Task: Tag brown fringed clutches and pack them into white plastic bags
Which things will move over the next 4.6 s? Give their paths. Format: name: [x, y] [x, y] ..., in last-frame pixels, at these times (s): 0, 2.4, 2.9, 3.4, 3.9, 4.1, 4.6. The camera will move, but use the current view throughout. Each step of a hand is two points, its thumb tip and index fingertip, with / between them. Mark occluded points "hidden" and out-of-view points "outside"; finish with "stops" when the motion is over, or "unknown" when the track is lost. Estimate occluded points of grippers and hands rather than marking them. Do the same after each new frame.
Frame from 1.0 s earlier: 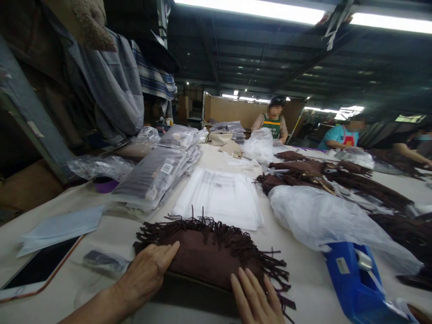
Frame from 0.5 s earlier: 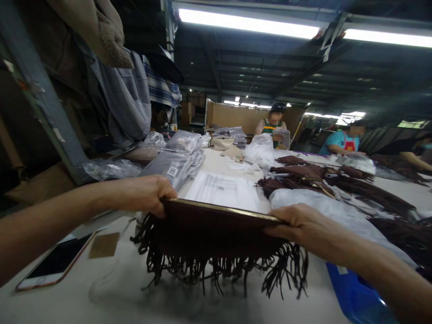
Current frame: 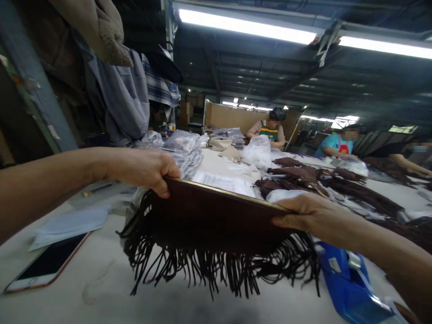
brown fringed clutch: [216, 227] hidden [211, 269] [192, 275] [189, 272] stops
brown cardboard hang tag: hidden [146, 249] [146, 249] [146, 249] [146, 249] [137, 256] [71, 316]
plastic-wrapped dark tassel: [157, 231] [157, 231] [157, 231] [157, 231] [157, 231] [150, 234] [108, 279]

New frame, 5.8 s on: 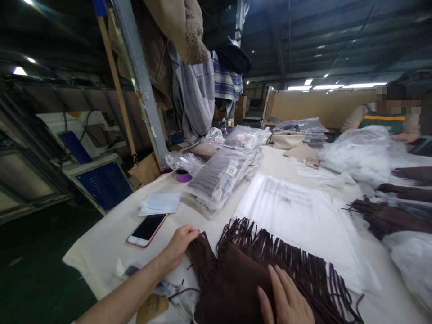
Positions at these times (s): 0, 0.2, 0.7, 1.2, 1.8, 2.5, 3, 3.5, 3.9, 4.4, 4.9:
brown fringed clutch: [253, 288] [250, 277] [240, 265] [242, 273] [238, 267] [239, 268] [241, 268] [240, 267] [239, 267] [241, 267] [239, 272]
left hand: [201, 231]/[195, 238] [202, 233]/[196, 238] [200, 234]/[196, 240] [201, 237]/[195, 243] [194, 243]/[197, 234] [188, 252]/[196, 242] [193, 252]/[196, 242] [196, 243]/[196, 235] [193, 240]/[192, 233] [192, 250]/[192, 244] [193, 245]/[195, 245]

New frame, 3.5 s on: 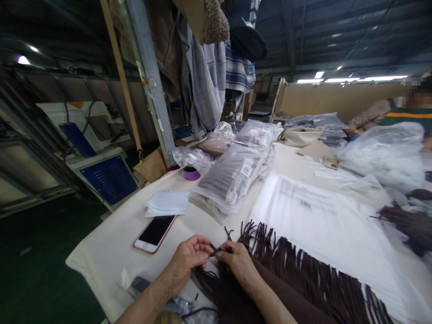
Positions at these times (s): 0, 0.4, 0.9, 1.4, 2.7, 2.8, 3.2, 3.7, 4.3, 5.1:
brown fringed clutch: [271, 295] [272, 297] [272, 296] [271, 302] [279, 318] [277, 318] [278, 321] [283, 323] outside outside
left hand: [212, 257]/[210, 245] [208, 252]/[205, 242] [207, 264]/[205, 255] [208, 258]/[209, 256] [202, 255]/[200, 248] [207, 254]/[205, 246] [204, 261]/[202, 250] [191, 257]/[191, 247] [204, 308]/[196, 321] [204, 280]/[196, 285]
right hand: [216, 256]/[220, 260] [212, 256]/[216, 257] [217, 255]/[219, 258] [211, 266]/[212, 260] [212, 266]/[215, 263] [209, 274]/[210, 268] [216, 264]/[219, 264] [216, 256]/[215, 250] [225, 323]/[216, 316] outside/[217, 315]

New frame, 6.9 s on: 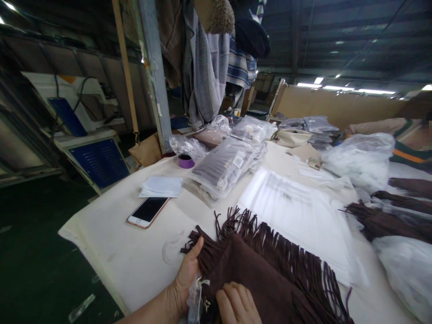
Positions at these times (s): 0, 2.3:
brown fringed clutch: [257, 281] [288, 268]
left hand: [205, 236]/[231, 251] [264, 229]/[268, 246]

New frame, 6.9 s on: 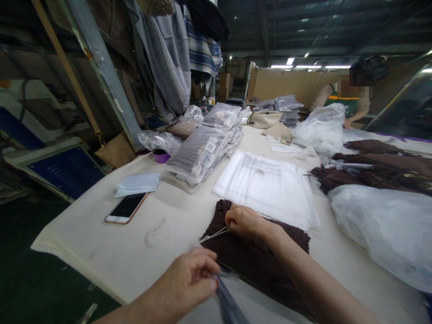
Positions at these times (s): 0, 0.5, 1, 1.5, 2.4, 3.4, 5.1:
plastic-wrapped dark tassel: [228, 302] [234, 282] hidden hidden hidden hidden hidden
left hand: [211, 283]/[218, 278] [217, 272]/[228, 271] [228, 215]/[238, 213] [250, 184]/[252, 183] [266, 190]/[264, 191] [264, 187]/[265, 191] [224, 178]/[220, 178]

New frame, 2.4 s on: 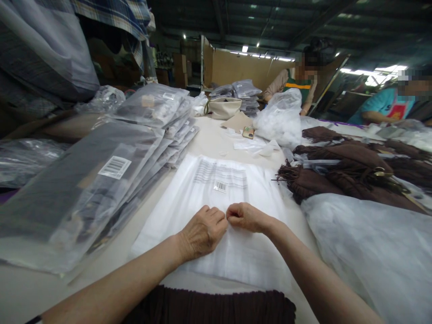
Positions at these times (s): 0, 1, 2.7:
white plastic bag with barcode: [217, 209] [218, 210] [215, 230]
left hand: [223, 228]/[222, 229] [222, 224]/[224, 229] [143, 231]/[131, 237]
right hand: [234, 221]/[230, 225] [232, 222]/[230, 224] [291, 267]/[294, 257]

